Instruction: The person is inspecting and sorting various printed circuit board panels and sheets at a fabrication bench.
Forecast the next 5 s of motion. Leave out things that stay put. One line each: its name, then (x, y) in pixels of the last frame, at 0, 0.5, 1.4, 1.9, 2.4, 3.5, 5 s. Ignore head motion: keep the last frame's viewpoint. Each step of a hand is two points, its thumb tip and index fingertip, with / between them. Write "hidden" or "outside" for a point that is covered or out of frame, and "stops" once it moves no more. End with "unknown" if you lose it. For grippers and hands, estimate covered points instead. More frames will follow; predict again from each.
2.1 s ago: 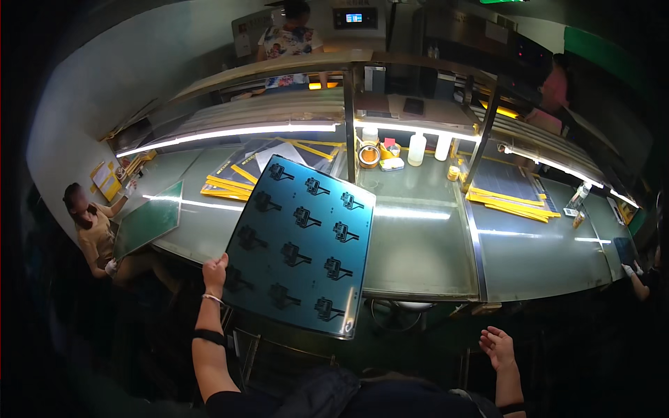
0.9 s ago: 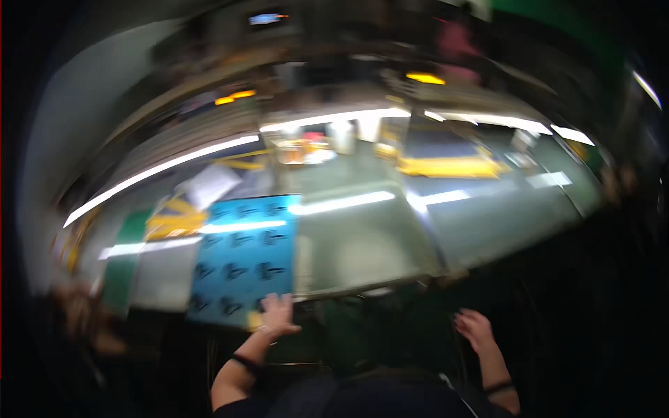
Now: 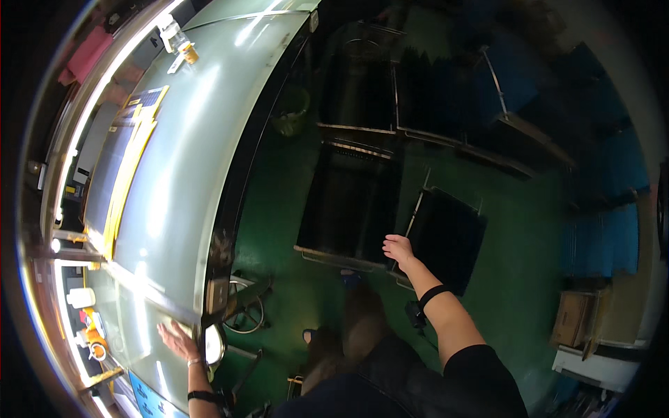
clear film with small black circuit patterns: (153, 402) (153, 402) (153, 402) (153, 402) (153, 402) outside outside
blue circuit board panel: hidden hidden hidden hidden (163, 256) (172, 308) (161, 325)
left hand: (172, 323)/(160, 322) (170, 338)/(159, 334) (186, 320)/(172, 320) (201, 333)/(189, 324) (233, 416)/(214, 417) outside outside
right hand: (387, 243)/(387, 237) (388, 212)/(401, 210) (451, 176)/(453, 171) unknown

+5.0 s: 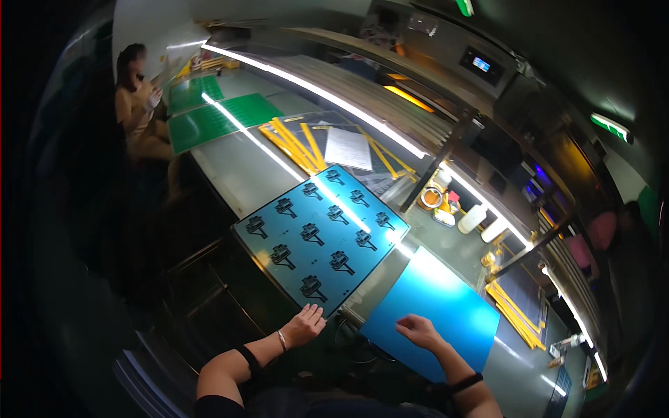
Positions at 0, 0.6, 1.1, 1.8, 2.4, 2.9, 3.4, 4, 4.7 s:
clear film with small black circuit patterns: (321, 236) (322, 234) (325, 163) (369, 297) (385, 308) (450, 319) stops
left hand: (319, 326)/(320, 318) (328, 326)/(332, 322) (346, 292)/(336, 269) (290, 338)/(290, 331) (293, 307)/(296, 299) (368, 324)/(382, 310) (358, 333)/(379, 314) (360, 337)/(378, 315) (353, 336)/(373, 311)
right hand: (397, 329)/(399, 324) (345, 293)/(339, 289) (387, 204)/(382, 195) (349, 370)/(341, 355) (426, 385)/(426, 380) (474, 392)/(475, 390) (474, 393)/(476, 390) (475, 394)/(478, 391) (484, 380)/(485, 371)

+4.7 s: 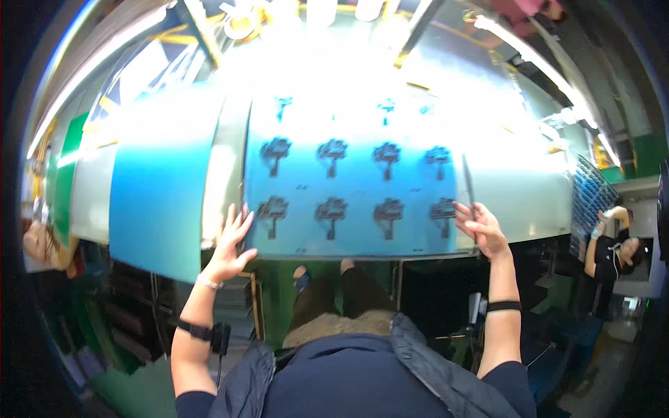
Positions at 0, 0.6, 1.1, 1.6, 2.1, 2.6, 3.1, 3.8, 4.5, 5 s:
right hand: (470, 220)/(469, 199) (446, 119)/(448, 108) (447, 119)/(444, 108) (438, 116)/(447, 106) (440, 120)/(449, 108) (462, 207)/(474, 171) (470, 250)/(476, 212) (428, 148)/(437, 126) (438, 243)/(458, 219) (452, 218)/(457, 205)

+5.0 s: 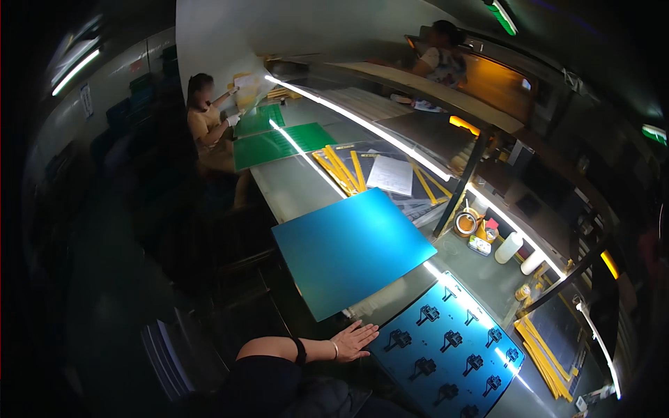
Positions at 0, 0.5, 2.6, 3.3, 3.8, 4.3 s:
blue circuit board panel: (353, 249) (353, 249) (351, 251) (387, 305) (383, 322) (386, 325)
blue circuit board panel: (452, 351) (449, 361) (449, 346) (461, 361) stops
clear film with twelve black circles: hidden hidden hidden (381, 309) (382, 324) (387, 327)
right hand: outside (419, 417)/(440, 400) (423, 402)/(442, 391) (477, 375)/(439, 355) (393, 371)/(377, 368) (400, 379)/(376, 372)

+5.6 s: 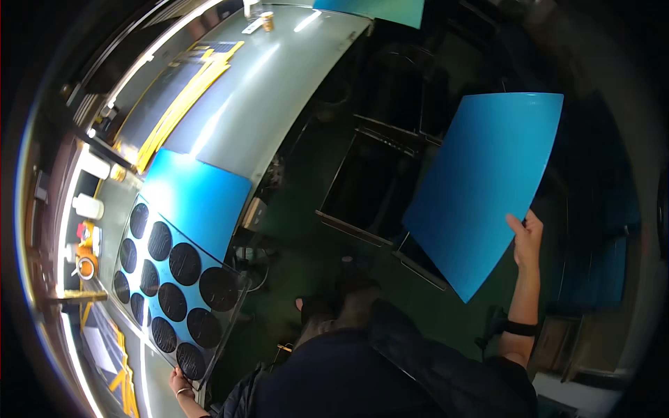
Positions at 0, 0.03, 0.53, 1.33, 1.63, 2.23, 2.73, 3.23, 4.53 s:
blue circuit board panel: (486, 183) (489, 186) (447, 183) (410, 182) (408, 189) hidden hidden hidden hidden
clear film with twelve black circles: (167, 289) (165, 289) (157, 288) (171, 306) (165, 314) (179, 264) (210, 251) (171, 246) (174, 243)
left hand: (175, 365)/(178, 365) (174, 365)/(177, 365) (160, 365)/(161, 364) (112, 375)/(106, 369) (106, 375)/(96, 367) (218, 361)/(214, 348) (233, 355)/(237, 351) (202, 345)/(187, 333) (214, 352)/(196, 334)
right hand: (510, 215)/(509, 206) (508, 215)/(508, 206) (452, 197)/(452, 193) (409, 191)/(414, 185) (404, 181)/(417, 174) (306, 203)/(301, 216) (289, 188)/(283, 178) (236, 162)/(233, 154) (243, 165)/(240, 158)

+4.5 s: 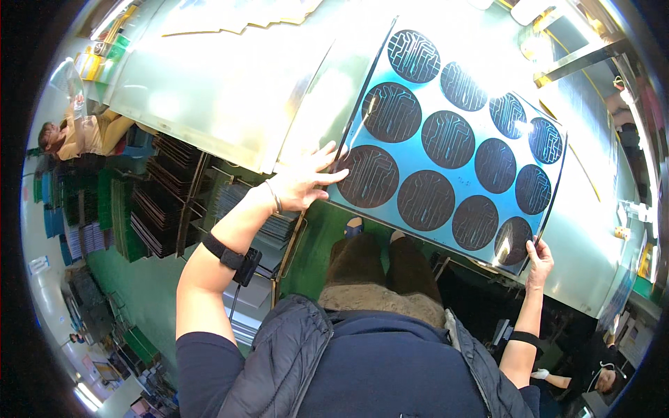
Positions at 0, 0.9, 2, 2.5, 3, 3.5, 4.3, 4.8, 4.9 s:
clear film with twelve black circles: (471, 152) (462, 160) (452, 155) (439, 164) (477, 151) (468, 154) (473, 151) stops
left hand: (322, 197)/(349, 175) (310, 202)/(338, 177) (308, 205)/(330, 166) (395, 93)/(393, 66) (387, 54)/(388, 39) (380, 50)/(380, 41) (391, 55)/(380, 28) (342, 211)/(335, 166) (343, 215)/(337, 164)
right hand: (530, 243)/(535, 236) (550, 183)/(556, 169) (540, 141)/(545, 133) (540, 140)/(552, 133) (524, 193)/(552, 173) (506, 274)/(539, 242) (538, 146)/(553, 136) (503, 261)/(524, 246) (502, 260)/(523, 245)

